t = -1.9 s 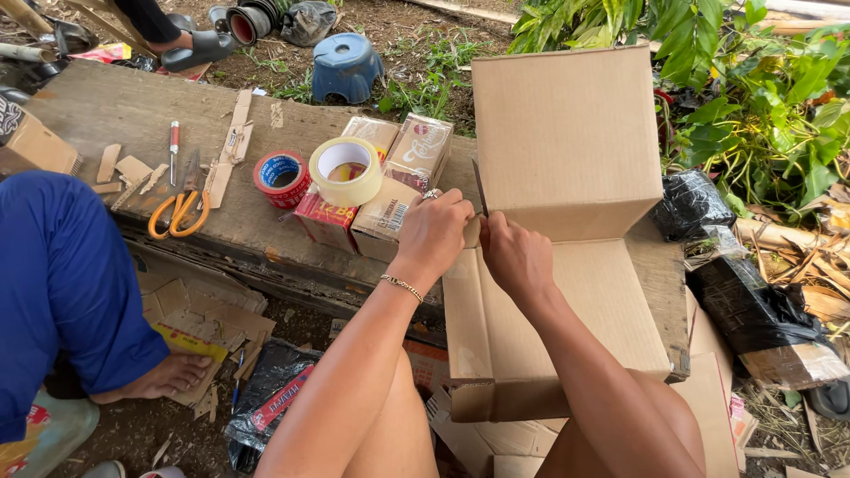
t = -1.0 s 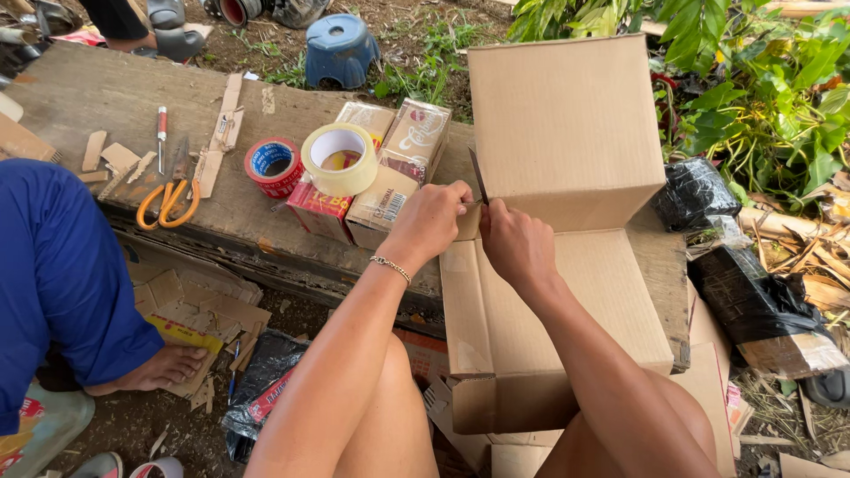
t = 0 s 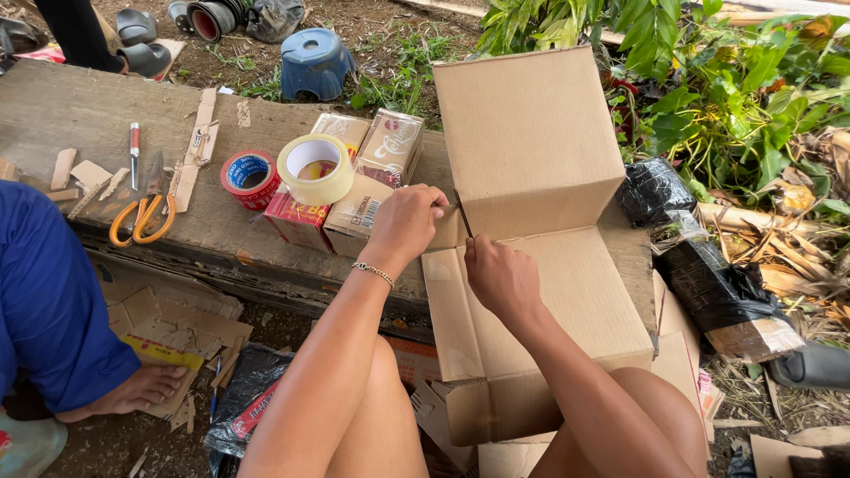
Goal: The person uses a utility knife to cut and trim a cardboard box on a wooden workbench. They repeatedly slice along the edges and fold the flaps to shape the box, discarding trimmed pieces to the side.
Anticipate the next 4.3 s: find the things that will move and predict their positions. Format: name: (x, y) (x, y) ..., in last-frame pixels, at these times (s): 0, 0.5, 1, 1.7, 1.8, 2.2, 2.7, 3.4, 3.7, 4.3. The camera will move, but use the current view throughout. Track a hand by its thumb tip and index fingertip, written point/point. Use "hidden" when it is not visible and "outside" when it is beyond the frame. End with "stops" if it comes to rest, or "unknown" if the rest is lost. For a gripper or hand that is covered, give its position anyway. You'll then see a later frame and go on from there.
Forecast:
dark knife blade: (465, 218) (451, 189) (464, 221) (454, 190) (456, 195) (465, 228) (465, 231) (469, 224) (472, 228) (472, 231)
small cardboard flap piece: (446, 230) (446, 230) (448, 230) (449, 231) (448, 231) (450, 230) (448, 248) (457, 247) stops
left hand: (440, 210)/(441, 208) (439, 215)/(443, 214) (442, 212)/(441, 210) (442, 214)/(445, 214) (441, 212)/(443, 211) (441, 205)/(443, 203) (453, 203)/(459, 196) (461, 217)/(454, 215) (460, 216)/(464, 216) (473, 206)/(463, 191)
right hand: (470, 244)/(484, 261) (459, 217)/(472, 232) (469, 245)/(481, 261) (462, 218)/(475, 234) (462, 223)/(474, 237) (467, 252)/(480, 264) (472, 255)/(486, 275) (469, 233)/(482, 253) (471, 241)/(481, 255) (473, 250)/(485, 266)

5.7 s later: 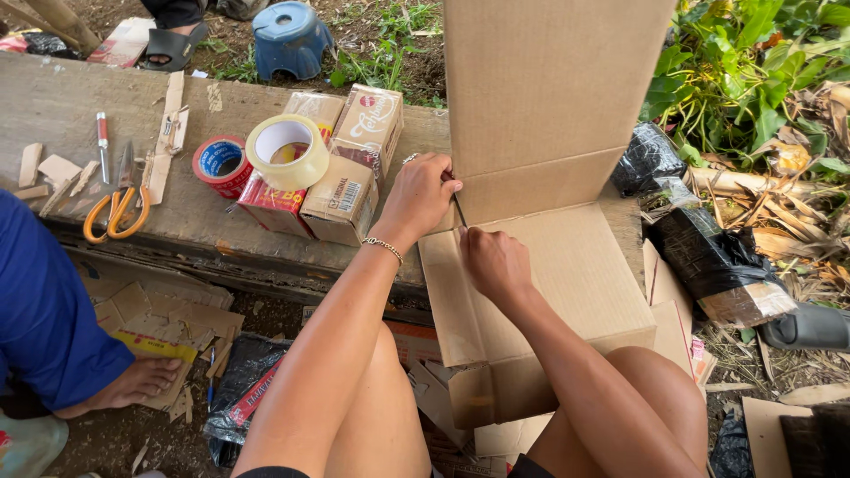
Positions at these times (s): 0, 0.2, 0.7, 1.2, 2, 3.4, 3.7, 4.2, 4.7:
large brown cardboard box: (538, 210) (535, 206) (539, 205) (540, 221) (537, 214) (549, 212) (552, 212) (550, 210) (557, 215)
dark knife blade: (461, 212) (454, 202) (458, 215) (464, 235) (457, 209) (470, 220) (472, 224) (473, 211) (480, 219)
left hand: (459, 185)/(448, 182) (459, 190)/(448, 186) (459, 183)/(449, 174) (459, 184)/(449, 177) (458, 198)/(449, 182) (468, 190)/(459, 171) (468, 187)/(458, 169) (473, 184)/(461, 163) (476, 184)/(467, 165)
right hand: (462, 232)/(476, 252) (454, 216)/(466, 230) (458, 237)/(469, 252) (467, 258)/(481, 276) (459, 220)/(470, 239) (469, 240)/(482, 262) (471, 243)/(485, 267) (477, 225)/(492, 247) (477, 234)/(489, 255)

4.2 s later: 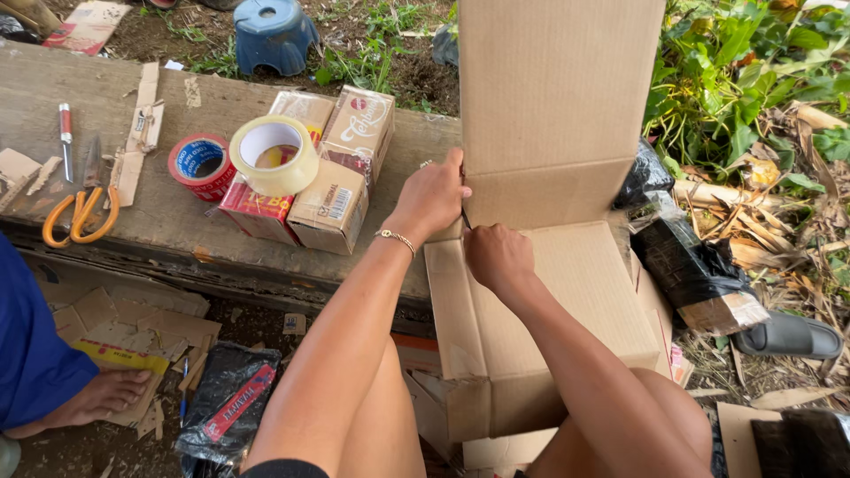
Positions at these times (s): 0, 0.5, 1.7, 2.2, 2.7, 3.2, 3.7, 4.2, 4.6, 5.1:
large brown cardboard box: (545, 220) (553, 226) (558, 226) (554, 223) (562, 229) stops
dark knife blade: (466, 219) (472, 227) (475, 232) (475, 237) (483, 253) (483, 241) (484, 242) (488, 248) (483, 239) (482, 246)
left hand: (467, 192)/(456, 171) (470, 192)/(461, 173) (481, 214)/(469, 198) (472, 212)/(467, 193) (479, 214)/(471, 192) (484, 221)/(474, 194) (482, 206)/(478, 183) stops
right hand: (469, 233)/(484, 255) (469, 242)/(481, 263) (474, 240)/(490, 266) (474, 242)/(483, 260) (484, 272)/(499, 297) (486, 243)/(503, 268) (482, 252)/(497, 276) (492, 264)/(508, 291) (484, 248)/(499, 274) (484, 263)/(500, 285)

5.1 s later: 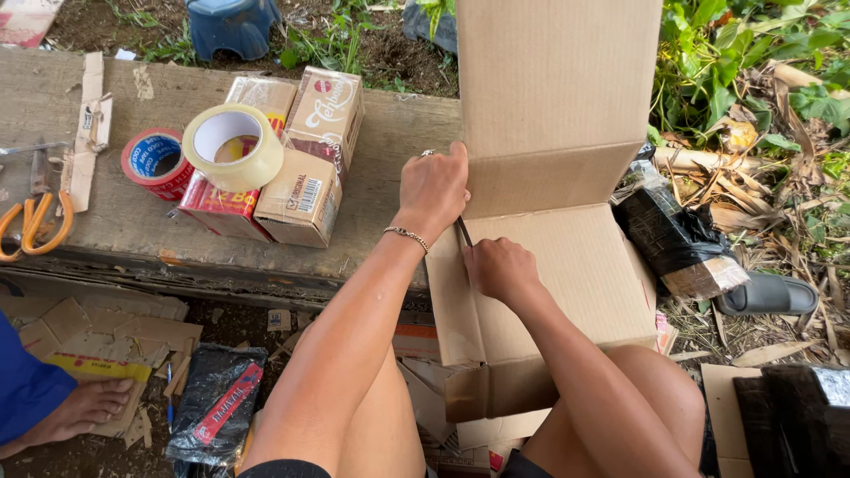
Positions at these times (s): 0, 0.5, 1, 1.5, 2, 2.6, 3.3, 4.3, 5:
large brown cardboard box: (545, 207) (545, 214) (545, 214) (547, 213) (496, 248) (455, 227) (481, 222) (510, 76) (500, 156)
dark knife blade: (465, 232) (465, 235) (465, 234) (490, 211) (699, 210) (667, 203) (767, 70) outside (580, 158)
left hand: (465, 194)/(455, 169) (428, 245)/(425, 241) (438, 350)/(438, 337) (455, 299)/(435, 223) (397, 296)/(373, 253) (342, 225)/(339, 211) (356, 215)/(348, 198) (375, 119)/(360, 116) (405, 236)/(396, 226)
right hand: (467, 250)/(486, 271) (469, 250)/(484, 270) (468, 253)/(482, 271) (489, 232)/(490, 264) (665, 215)/(622, 237) (638, 207)/(590, 219) (689, 94)/(644, 103) outside (620, 128)/(625, 132)

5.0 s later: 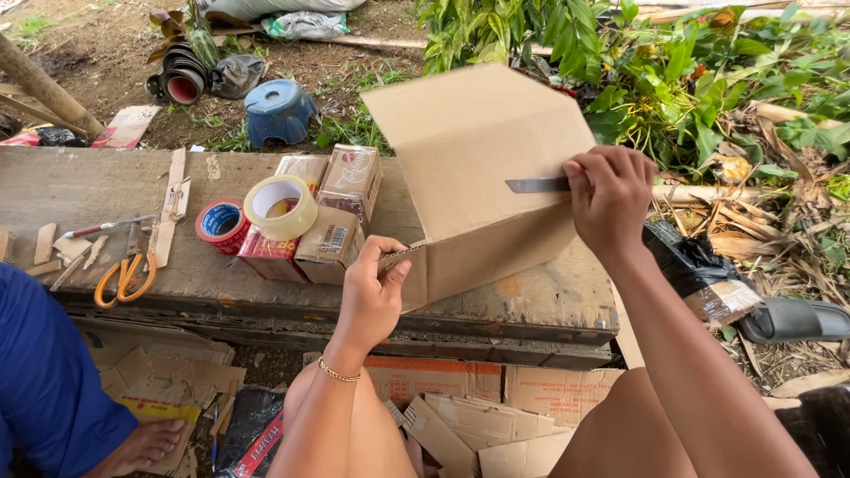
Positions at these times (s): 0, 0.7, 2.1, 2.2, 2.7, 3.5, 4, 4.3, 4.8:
large brown cardboard box: (485, 193) (477, 211) (481, 191) (485, 188) (486, 187) (491, 185) (497, 186) stops
dark knife blade: (538, 185) (493, 298) (517, 308) (520, 271) (473, 199) (473, 202) (454, 200) (415, 192) (413, 200)
left hand: (409, 257)/(401, 250) (429, 241)/(405, 226) (426, 223)/(402, 236) (428, 223)/(402, 236) (447, 231)/(418, 244) (411, 232)/(405, 218) (412, 243)/(393, 251) (400, 247)/(394, 246) (406, 242)/(390, 245)
right hand: (571, 161)/(578, 164) (529, 184)/(539, 172) (525, 306)/(518, 301) (528, 287)/(524, 278) (475, 236)/(485, 201) (492, 227)/(483, 250) (461, 240)/(468, 264) (432, 233)/(447, 243) (431, 236)/(448, 250)

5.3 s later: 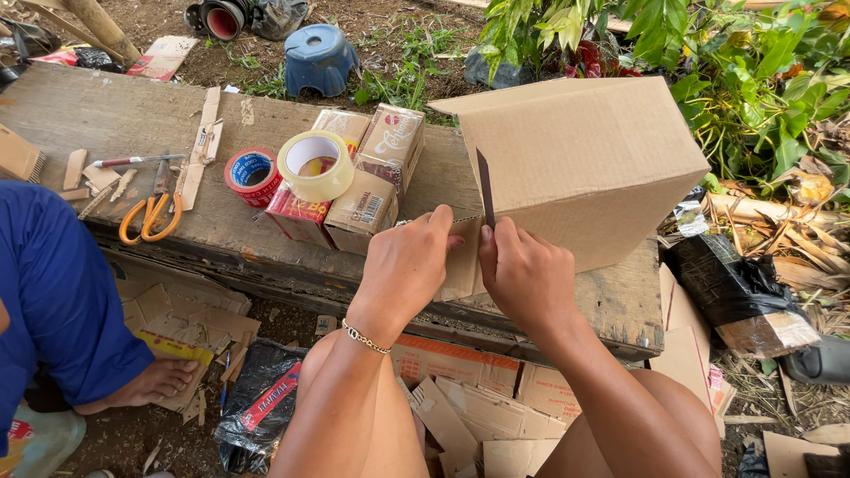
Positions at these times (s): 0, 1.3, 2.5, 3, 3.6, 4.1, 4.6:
large brown cardboard box: (574, 183) (531, 191) (567, 181) stops
dark knife blade: (485, 189) hidden (541, 197) (554, 224) (480, 187) (482, 179) (480, 204)
left hand: (456, 237)/(438, 235) (446, 233)/(430, 229) (469, 231)/(469, 212) (460, 235)/(440, 237) stops
right hand: (487, 229)/(500, 247) (533, 248)/(548, 251) (539, 225)/(547, 227) (544, 228)/(552, 230) (481, 227)/(496, 245) (480, 222)/(495, 242) (489, 251)/(503, 260)

